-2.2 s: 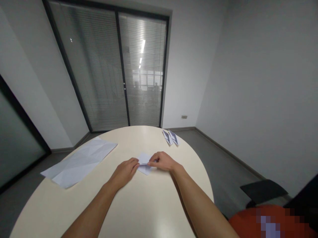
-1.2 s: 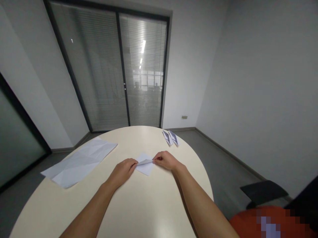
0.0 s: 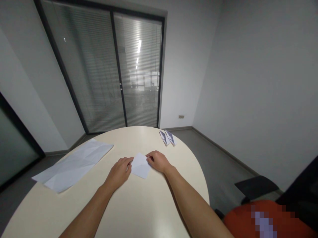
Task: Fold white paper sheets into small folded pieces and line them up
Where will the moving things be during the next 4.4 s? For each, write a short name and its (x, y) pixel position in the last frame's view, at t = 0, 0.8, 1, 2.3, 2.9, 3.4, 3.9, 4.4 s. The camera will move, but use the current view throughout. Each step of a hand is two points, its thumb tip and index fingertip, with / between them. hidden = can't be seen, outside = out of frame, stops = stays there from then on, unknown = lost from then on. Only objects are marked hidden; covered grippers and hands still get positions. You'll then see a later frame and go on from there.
left hand: (130, 165)/(135, 159) (131, 168)/(138, 164) (132, 167)/(138, 164) (132, 166)/(137, 162) (132, 167)/(137, 163) (130, 165)/(134, 163) (133, 168)/(137, 164) (138, 175)/(139, 164)
right hand: (148, 159)/(146, 158) (136, 168)/(136, 158) (137, 167)/(138, 156) (138, 168)/(137, 157) (137, 171)/(135, 158) (139, 166)/(137, 160) (144, 161)/(141, 158) (147, 161)/(142, 157)

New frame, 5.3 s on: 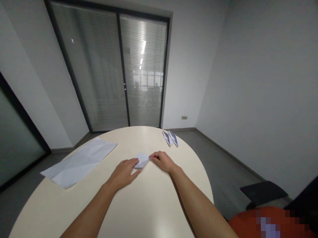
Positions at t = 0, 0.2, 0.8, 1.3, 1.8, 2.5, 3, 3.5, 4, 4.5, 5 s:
left hand: (139, 170)/(140, 161) (133, 165)/(137, 162) (134, 157)/(135, 156) (133, 161)/(138, 160) (132, 165)/(140, 163) (135, 170)/(143, 168) (139, 167)/(144, 166) (138, 166)/(141, 165) (133, 165)/(139, 164) (134, 162)/(137, 160) (134, 161)/(131, 155)
right hand: (151, 158)/(149, 159) (152, 156)/(150, 158) (153, 151)/(152, 150) (153, 157)/(151, 157) (156, 159)/(150, 159) (156, 157)/(149, 157) (140, 167)/(144, 156) (150, 160)/(149, 152) (139, 169)/(140, 158) (142, 167)/(145, 154) (143, 166)/(145, 154)

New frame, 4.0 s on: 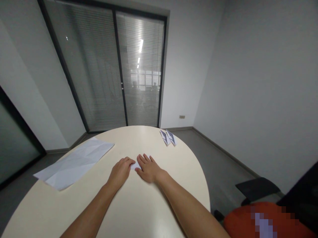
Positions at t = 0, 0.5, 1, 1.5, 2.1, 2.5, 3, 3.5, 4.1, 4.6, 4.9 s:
left hand: (130, 165)/(135, 164) (131, 162)/(134, 160) (131, 161)/(128, 155) (133, 161)/(127, 154) (129, 162)/(130, 156) (128, 162)/(130, 159) (134, 165)/(135, 163) (133, 164)/(134, 161) (139, 170)/(142, 166) (138, 167)/(140, 163) (137, 166)/(138, 163)
right hand: (135, 169)/(137, 158) (138, 166)/(142, 154) (139, 166)/(142, 154) (137, 169)/(139, 156) (140, 168)/(143, 154) unknown

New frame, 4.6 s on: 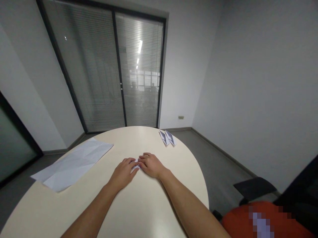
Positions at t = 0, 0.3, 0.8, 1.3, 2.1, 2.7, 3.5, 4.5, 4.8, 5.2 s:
left hand: (137, 167)/(139, 164) (136, 166)/(137, 164) (134, 166)/(136, 165) (131, 167)/(133, 167) (131, 167)/(134, 165) (132, 166)/(135, 165) (133, 165)/(132, 161) (130, 160)/(131, 153) (128, 163)/(134, 159) (128, 167)/(135, 162)
right hand: (139, 164)/(137, 164) (139, 168)/(137, 160) (140, 166)/(140, 166) (142, 166)/(141, 164) (139, 167)/(137, 157) (137, 167)/(139, 156) (137, 165)/(138, 161) (141, 160)/(137, 153) (142, 160)/(137, 157) (140, 161)/(138, 158)

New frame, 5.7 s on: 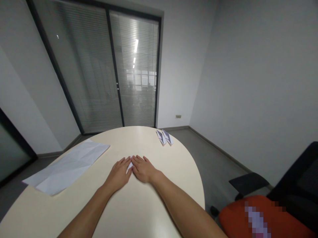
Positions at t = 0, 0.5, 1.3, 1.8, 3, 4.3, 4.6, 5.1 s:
left hand: (131, 167)/(133, 158) (127, 166)/(130, 164) (130, 166)/(134, 160) (131, 166)/(135, 161) (130, 169)/(131, 167) (128, 166)/(132, 160) (129, 166)/(131, 157) (130, 167)/(130, 156)
right hand: (133, 167)/(130, 159) (132, 168)/(132, 157) (133, 169)/(132, 160) (134, 169)/(133, 158) (133, 171)/(132, 160) (133, 170)/(136, 157) (134, 169)/(135, 158) (134, 171)/(133, 152)

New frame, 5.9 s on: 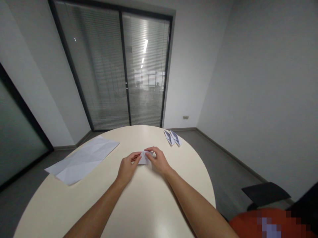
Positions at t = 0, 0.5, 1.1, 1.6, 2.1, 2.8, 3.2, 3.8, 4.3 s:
left hand: (141, 157)/(142, 153) (141, 155)/(142, 155) (133, 151)/(132, 152) (128, 150)/(127, 152) (130, 150)/(129, 151) (138, 161)/(140, 151) (142, 167)/(144, 159) stops
right hand: (146, 153)/(144, 150) (145, 153)/(145, 153) (153, 151)/(152, 146) (158, 153)/(155, 149) (153, 158)/(151, 146) (151, 160)/(145, 158) (147, 166)/(142, 156) (145, 166)/(146, 155) (146, 164)/(146, 155)

